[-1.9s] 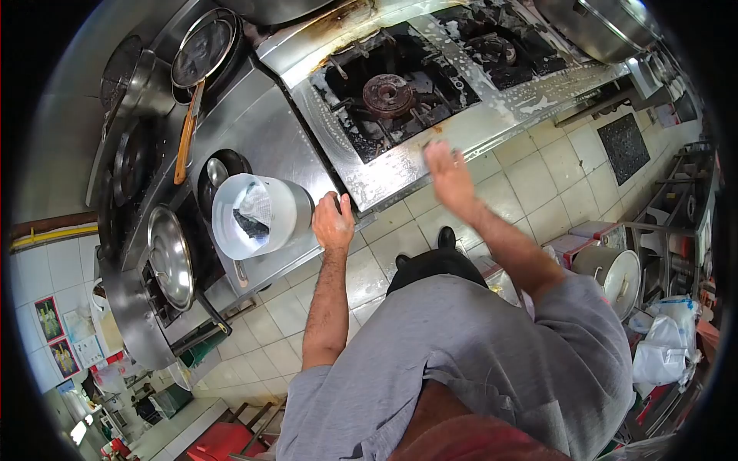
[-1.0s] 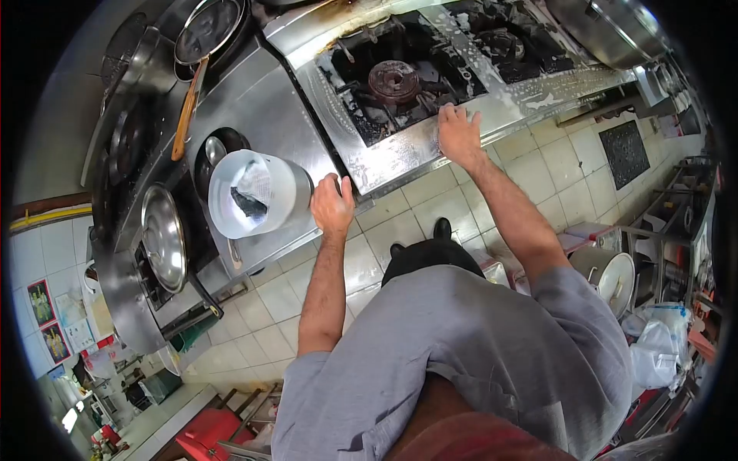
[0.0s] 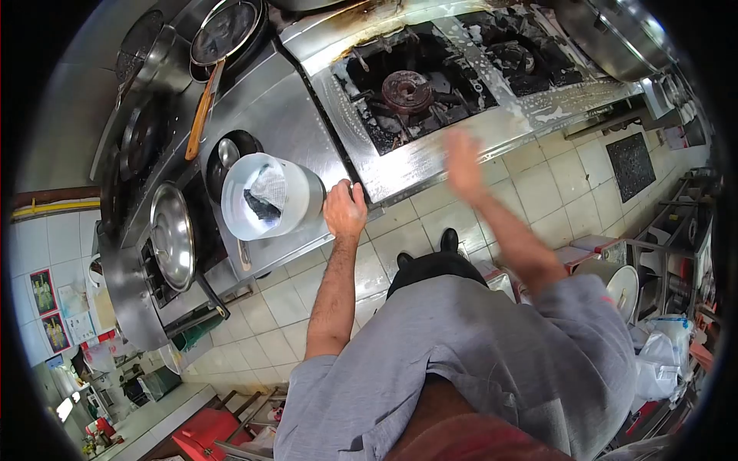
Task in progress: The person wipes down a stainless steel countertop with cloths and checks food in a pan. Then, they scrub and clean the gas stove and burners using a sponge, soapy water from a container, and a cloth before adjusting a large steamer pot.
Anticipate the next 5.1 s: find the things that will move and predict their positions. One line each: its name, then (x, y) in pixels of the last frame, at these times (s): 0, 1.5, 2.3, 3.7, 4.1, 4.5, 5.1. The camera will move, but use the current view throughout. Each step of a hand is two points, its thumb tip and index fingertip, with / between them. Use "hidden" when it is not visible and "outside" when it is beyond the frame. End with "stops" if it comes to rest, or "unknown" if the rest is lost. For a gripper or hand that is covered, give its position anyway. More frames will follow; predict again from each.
right hand: (453, 156)/(451, 132) (489, 143)/(484, 119) (435, 158)/(431, 148) (457, 139)/(455, 136) (439, 153)/(436, 144) (458, 148)/(456, 129) (461, 152)/(457, 127)

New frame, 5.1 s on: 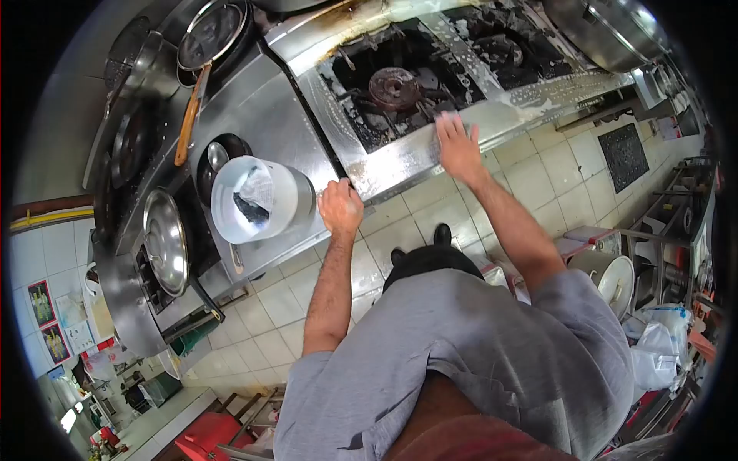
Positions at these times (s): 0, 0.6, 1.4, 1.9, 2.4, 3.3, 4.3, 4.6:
grey scouring pad: (446, 119) (490, 124) (380, 167) (360, 171) (380, 166) hidden (383, 149) (367, 171)
right hand: (449, 148)/(444, 122) (478, 141)/(478, 114) (412, 179)/(391, 155) (391, 188)/(370, 163) (402, 181)/(388, 156) (332, 141)/(326, 130) (387, 165)/(383, 159) (380, 181)/(374, 174)

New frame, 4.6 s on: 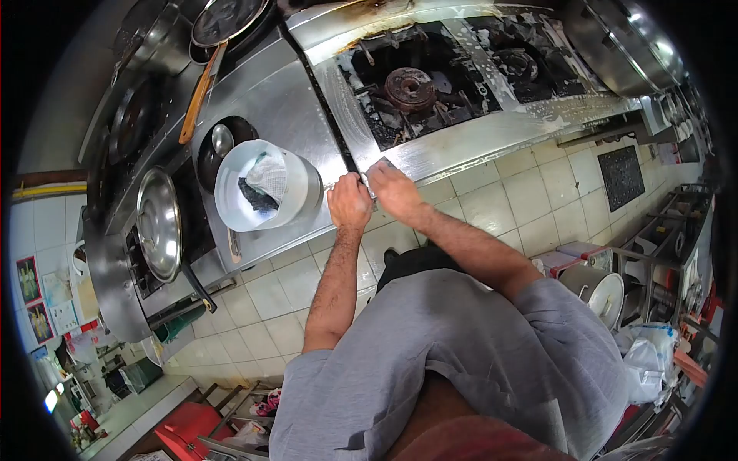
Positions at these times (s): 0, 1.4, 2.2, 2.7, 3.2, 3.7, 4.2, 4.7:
grey scouring pad: (379, 168) hidden (389, 135) (318, 142) (254, 154) (492, 53) (454, 24) (450, 23)
white plastic container: (264, 186) (264, 186) (264, 186) (276, 169) (290, 173) stops
right hand: (392, 180)/(386, 172) (480, 154)/(472, 130) (398, 144)/(381, 128) (288, 186)/(282, 185) (262, 162)/(251, 162) (496, 62)/(485, 50) (459, 31)/(453, 29) (452, 25)/(447, 24)

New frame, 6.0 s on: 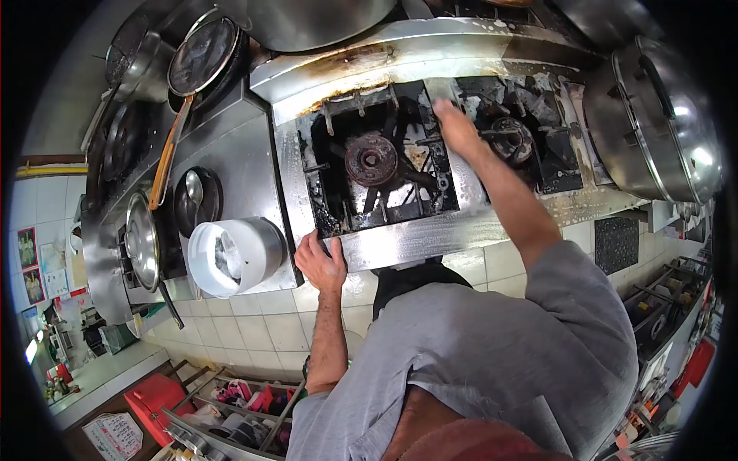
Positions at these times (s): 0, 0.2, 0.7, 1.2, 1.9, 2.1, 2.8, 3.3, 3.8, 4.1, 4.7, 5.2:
grey scouring pad: (441, 106) (439, 98) (469, 186) (470, 188) (468, 184) (433, 86) (541, 214) (577, 204) (601, 201) (612, 200) (633, 198) (626, 198)
left hand: (336, 240)/(315, 231) (336, 239)/(315, 230) (336, 239)/(315, 230) (335, 239)/(315, 231) (335, 239)/(316, 231) (335, 241)/(316, 232) (347, 245)/(324, 236) (388, 230)/(346, 236) (403, 216)/(359, 227) stops
right hand: (441, 115)/(437, 105) (437, 105)/(435, 98) (469, 197)/(459, 179) (469, 198)/(460, 180) (468, 200)/(464, 183) (433, 88)/(431, 88) (539, 223)/(544, 204) (574, 215)/(579, 198) (514, 233)/(513, 214) (601, 210)/(613, 198) (624, 207)/(631, 186) (549, 228)/(549, 209)

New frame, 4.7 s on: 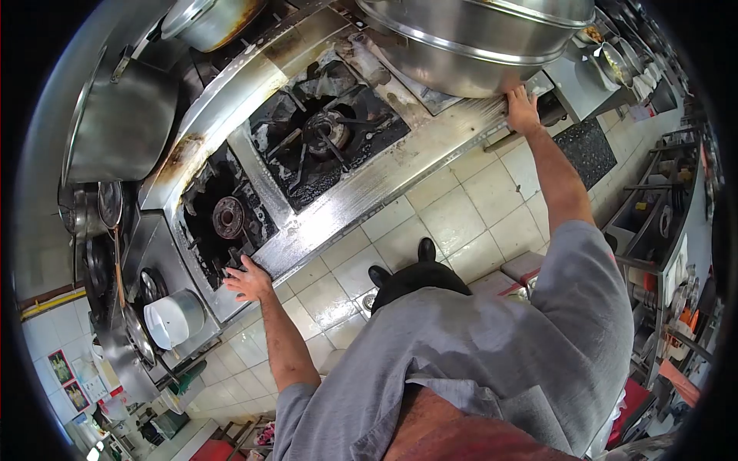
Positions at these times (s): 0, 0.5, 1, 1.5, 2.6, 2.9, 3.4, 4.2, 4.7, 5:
grey scouring pad: (513, 97) (500, 102) (486, 108) (379, 168) hidden hidden (336, 206) (530, 89) (515, 100) (531, 88)
left hand: (244, 256)/(227, 270) (244, 258)/(225, 271) (243, 258)/(225, 272) (281, 226)/(260, 245) (283, 225)/(261, 242) (281, 244)/(259, 253) (307, 209)/(299, 217) stops
right hand: (508, 114)/(501, 85) (381, 199)/(361, 183) (496, 133)/(490, 103) (401, 181)/(383, 167) (398, 176)/(387, 153) (386, 192)/(364, 174) (341, 246)/(329, 214) (517, 85)/(540, 85) (507, 95)/(528, 95) (528, 87)/(543, 86)

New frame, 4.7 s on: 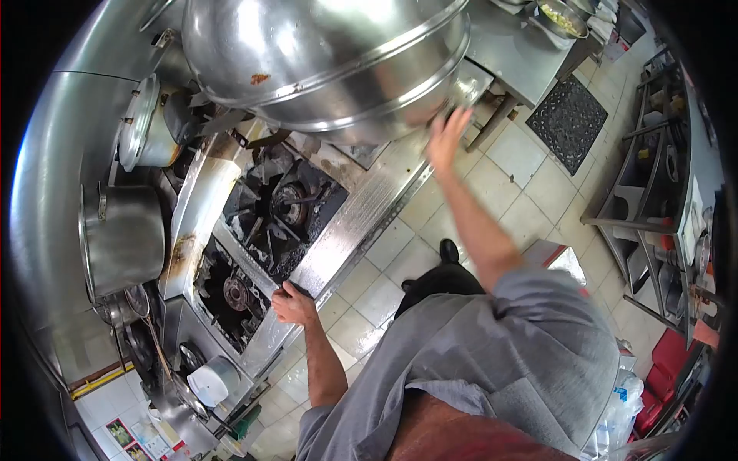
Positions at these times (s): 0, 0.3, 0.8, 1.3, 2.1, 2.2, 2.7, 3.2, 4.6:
grey scouring pad: (446, 118) (465, 93) (381, 205) (361, 251) (321, 248) (323, 244) (338, 224) (354, 202) (349, 232)
left hand: (286, 282)/(283, 292) (287, 281)/(282, 292) (289, 307)/(282, 301) (262, 330)/(252, 327) (263, 320)/(254, 323) stops
right hand: (435, 117)/(460, 105) (459, 95)/(478, 84) (370, 198)/(406, 184) (360, 243)/(373, 231) (332, 267)/(315, 250) (346, 248)/(324, 234) (362, 227)/(340, 213) (355, 227)/(349, 201) (352, 237)/(346, 218)

